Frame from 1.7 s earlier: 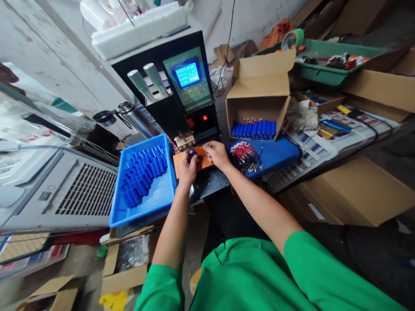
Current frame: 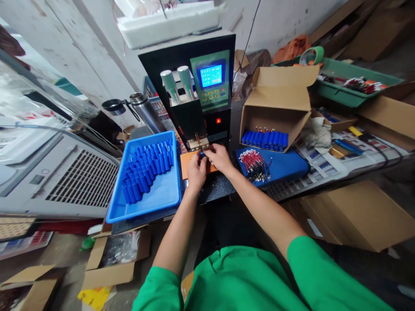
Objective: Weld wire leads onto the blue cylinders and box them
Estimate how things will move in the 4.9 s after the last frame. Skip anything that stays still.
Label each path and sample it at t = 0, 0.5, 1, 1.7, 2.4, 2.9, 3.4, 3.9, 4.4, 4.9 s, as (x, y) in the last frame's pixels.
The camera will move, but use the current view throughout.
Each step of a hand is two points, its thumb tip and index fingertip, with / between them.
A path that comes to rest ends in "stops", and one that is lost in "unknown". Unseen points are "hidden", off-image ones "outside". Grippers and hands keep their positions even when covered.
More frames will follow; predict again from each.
blue cylindrical battery cell: (202, 155) (203, 155) (221, 150) hidden hidden hidden hidden hidden hidden hidden
red and black wire leads: hidden hidden hidden hidden hidden (255, 142) (243, 151) (227, 165) (225, 171) (210, 172)
left hand: (206, 156)/(206, 152) (207, 156)/(206, 154) (210, 159)/(206, 154) (210, 160)/(209, 158) (211, 159)/(210, 157) (211, 159)/(210, 157) (211, 159)/(210, 157) (225, 174)/(225, 170) (223, 177)/(222, 175) (209, 173)/(209, 178)
right hand: (203, 149)/(205, 152) (205, 151)/(207, 155) (221, 147)/(220, 149) (263, 137)/(259, 135) (250, 148)/(254, 154) (254, 138)/(257, 146) unknown

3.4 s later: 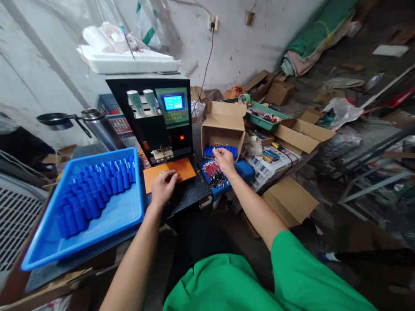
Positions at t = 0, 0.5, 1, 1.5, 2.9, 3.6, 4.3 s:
blue cylindrical battery cell: hidden hidden hidden hidden (125, 183) (168, 173) (168, 172)
red and black wire leads: (205, 164) (191, 175) (190, 180) (176, 184) (177, 176) (178, 172) (173, 167)
left hand: (177, 173)/(176, 172) (189, 182)/(190, 181) (188, 185)/(188, 186) (176, 185)/(175, 190) (133, 185)/(128, 179) (174, 174)/(172, 174) (174, 173)/(173, 173)

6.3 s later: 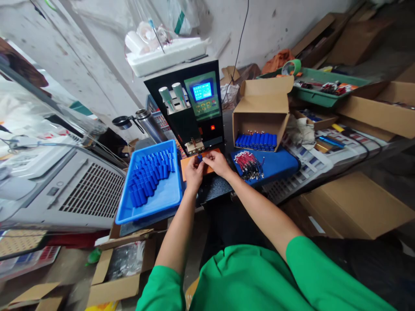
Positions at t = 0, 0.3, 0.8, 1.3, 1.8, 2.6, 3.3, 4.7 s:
left hand: (204, 160)/(203, 160) (203, 160)/(201, 158) (204, 171)/(204, 172) (203, 164)/(202, 167) (208, 169)/(208, 158) (205, 159)/(205, 159) stops

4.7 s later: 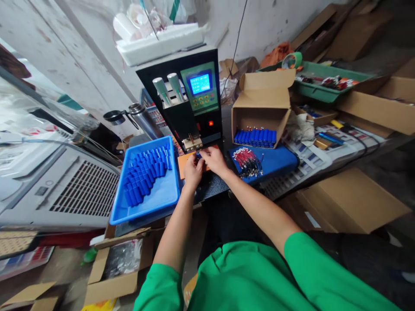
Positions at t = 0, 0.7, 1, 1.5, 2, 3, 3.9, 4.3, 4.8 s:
blue cylindrical battery cell: (198, 155) (233, 138) (241, 132) hidden hidden hidden hidden hidden hidden
red and black wire leads: hidden hidden hidden hidden hidden hidden (227, 158) (265, 142) (265, 141)
left hand: (202, 157)/(202, 156) (206, 158)/(202, 155) (205, 158)/(202, 156) (205, 158)/(203, 156) (205, 158)/(203, 156) (221, 164)/(219, 161) (225, 160)/(224, 164) (246, 138)/(247, 132) (246, 135)/(244, 130)
right hand: (199, 150)/(199, 154) (233, 137)/(231, 135) (244, 132)/(243, 128) (247, 135)/(245, 133) (261, 147)/(263, 151) unknown

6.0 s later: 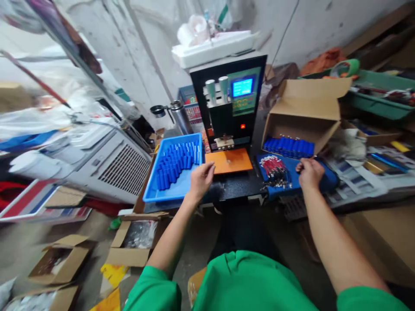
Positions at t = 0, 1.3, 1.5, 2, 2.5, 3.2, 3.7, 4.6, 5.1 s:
red and black wire leads: hidden (301, 159) (301, 157) (252, 147) (238, 145) (232, 148) (231, 148) (232, 149) (235, 148)
left hand: (214, 166)/(215, 163) (228, 155)/(224, 157) (230, 154)/(225, 156) (230, 155)/(227, 158) (224, 156)/(222, 150) (232, 154)/(231, 151) stops

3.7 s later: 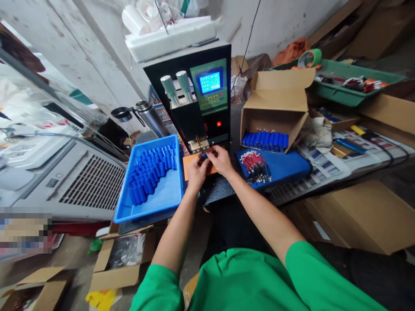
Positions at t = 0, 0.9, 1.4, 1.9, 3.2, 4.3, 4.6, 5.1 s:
left hand: (209, 158)/(209, 155) (210, 158)/(209, 154) (209, 158)/(207, 155) (210, 172)/(209, 172) (211, 167)/(211, 156) (210, 158)/(208, 158) stops

